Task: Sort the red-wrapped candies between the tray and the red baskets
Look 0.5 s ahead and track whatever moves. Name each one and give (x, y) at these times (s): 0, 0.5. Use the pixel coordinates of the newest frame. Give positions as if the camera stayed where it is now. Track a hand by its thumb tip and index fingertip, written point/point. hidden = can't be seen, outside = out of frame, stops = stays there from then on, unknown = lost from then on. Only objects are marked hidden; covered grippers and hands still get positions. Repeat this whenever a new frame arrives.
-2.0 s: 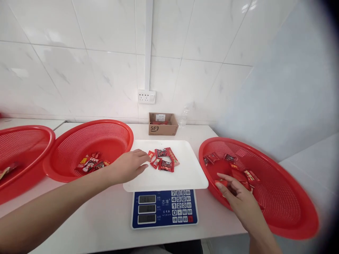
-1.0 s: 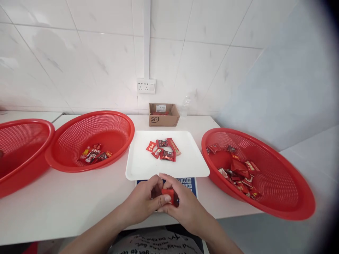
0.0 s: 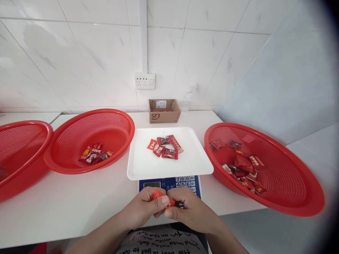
left hand: (169, 197)/(159, 212) (166, 187)/(157, 204)
right hand: (163, 212)/(163, 220) (163, 203)/(179, 208)

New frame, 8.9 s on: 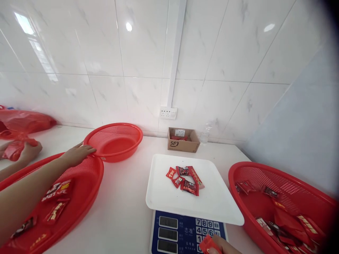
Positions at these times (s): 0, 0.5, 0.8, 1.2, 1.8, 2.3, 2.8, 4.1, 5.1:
red plastic basket: (114, 142) (134, 144) stops
orange-red candy with pale lettering: hidden hidden (209, 229) (202, 200) (196, 199) stops
small orange-red candy: (171, 173) (171, 173) (171, 173) (175, 174) (148, 159) (131, 150) stops
tiny red and white candy: (177, 181) (177, 181) (177, 181) (177, 181) (177, 181) (178, 180) hidden (149, 143) (149, 143)
red and black candy packet: (190, 187) (190, 187) (190, 187) (190, 187) (190, 187) (190, 187) (190, 187) (187, 184) (137, 150)
long red and tan snack packet: (197, 177) (197, 177) (197, 177) (197, 177) (197, 177) (197, 177) (197, 177) (197, 177) (186, 165)
left hand: (85, 148)/(96, 151) (121, 160)/(120, 159) (144, 165)/(145, 158) (175, 181)/(179, 178) (152, 151)/(157, 150) (182, 186)/(185, 183) (166, 151)/(166, 147) (184, 190)/(191, 188) (187, 166)/(190, 171)

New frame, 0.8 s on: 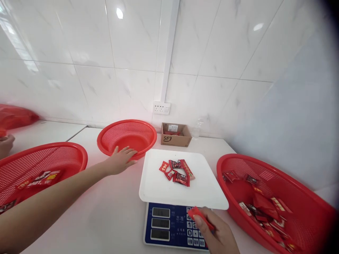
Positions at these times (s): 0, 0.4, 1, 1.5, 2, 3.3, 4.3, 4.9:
orange-red candy with pale lettering: (198, 215) (193, 190) (187, 189) stops
small orange-red candy: (164, 167) (168, 168) (141, 154) (124, 145) stops
tiny red and white candy: (171, 174) (171, 174) (171, 174) (171, 173) hidden (143, 139) stops
red and black candy packet: (181, 179) (181, 179) (181, 179) (181, 179) (181, 179) (179, 177) (130, 146) (130, 146)
long red and tan snack packet: (187, 169) (187, 169) (187, 169) (187, 169) (187, 169) (187, 169) (179, 159) (134, 148)
left hand: (137, 160)/(138, 154) (168, 174)/(172, 171) (146, 146)/(150, 145) (175, 178)/(177, 176) (159, 146)/(159, 142) (177, 182)/(183, 179) (179, 159)/(182, 164) (170, 173)/(171, 168)
right hand: (194, 214)/(198, 229) (190, 188)/(186, 187) (186, 189)/(181, 182) (186, 191)/(180, 186) (185, 190)/(180, 186) (185, 191)/(180, 188) (186, 192)/(180, 188) (185, 191)/(180, 179)

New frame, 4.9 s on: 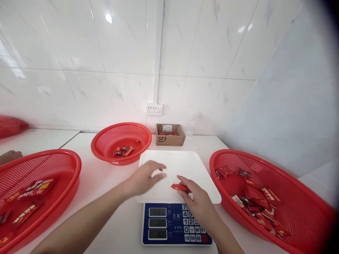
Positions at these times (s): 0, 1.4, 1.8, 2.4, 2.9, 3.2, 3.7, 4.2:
large red biscuit pouch: (256, 195) hidden hidden hidden (250, 169) (192, 155) (172, 161) (172, 161)
white packet with red hearts: hidden hidden hidden (231, 191) (244, 171) (191, 164) (175, 181) (175, 181)

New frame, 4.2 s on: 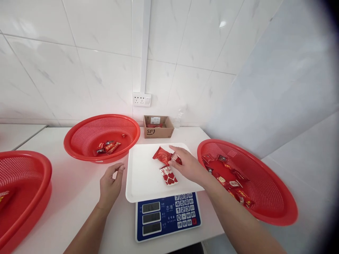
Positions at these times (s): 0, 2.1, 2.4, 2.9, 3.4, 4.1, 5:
large red biscuit pouch: (163, 155) (153, 160) (153, 160) (153, 160) (153, 160) (153, 160) (147, 159)
dark red packet with cream label: hidden (223, 171) (231, 159) (181, 163) (169, 161) (162, 164) (162, 164)
left hand: (123, 167)/(123, 165) (122, 167)/(122, 165) (122, 167)/(122, 165) (121, 167)/(122, 165) (122, 167)/(122, 165) (119, 166)/(120, 165) (149, 158)/(146, 150)
right hand: (169, 162)/(167, 147) (224, 176)/(219, 175) (230, 163)/(223, 159) (185, 167)/(178, 159) (162, 171)/(165, 158) (180, 200)/(181, 189) (173, 190)/(166, 181)

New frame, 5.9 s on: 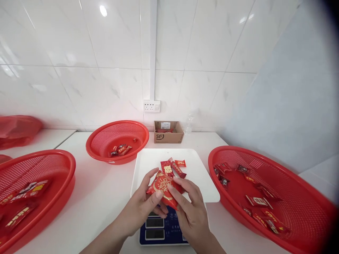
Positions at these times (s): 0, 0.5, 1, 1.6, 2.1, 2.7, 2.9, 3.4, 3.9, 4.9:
large red biscuit pouch: (165, 189) (160, 200) (165, 213) (178, 208) (174, 203) (165, 199) (155, 187) (151, 175) (146, 168) (146, 168)
white packet with red hearts: (168, 182) (168, 182) (168, 182) (168, 182) (168, 182) (168, 182) (168, 182) (168, 182) (168, 182) (167, 189)
left hand: (161, 187)/(157, 169) (161, 200)/(158, 171) (167, 227)/(175, 219) (185, 228)/(185, 216) (180, 217)/(183, 209) (168, 213)/(174, 200) (157, 194)/(154, 178) (153, 186)/(159, 177) (170, 193)/(174, 178) (169, 195)/(168, 177)
right hand: (178, 199)/(168, 187) (170, 193)/(163, 195) (165, 230)/(156, 215) (176, 213)/(166, 218) (182, 220)/(164, 208) (170, 210)/(162, 219) (173, 200)/(169, 209) (183, 190)/(177, 188) (183, 181)/(177, 174) (179, 176)/(178, 171)

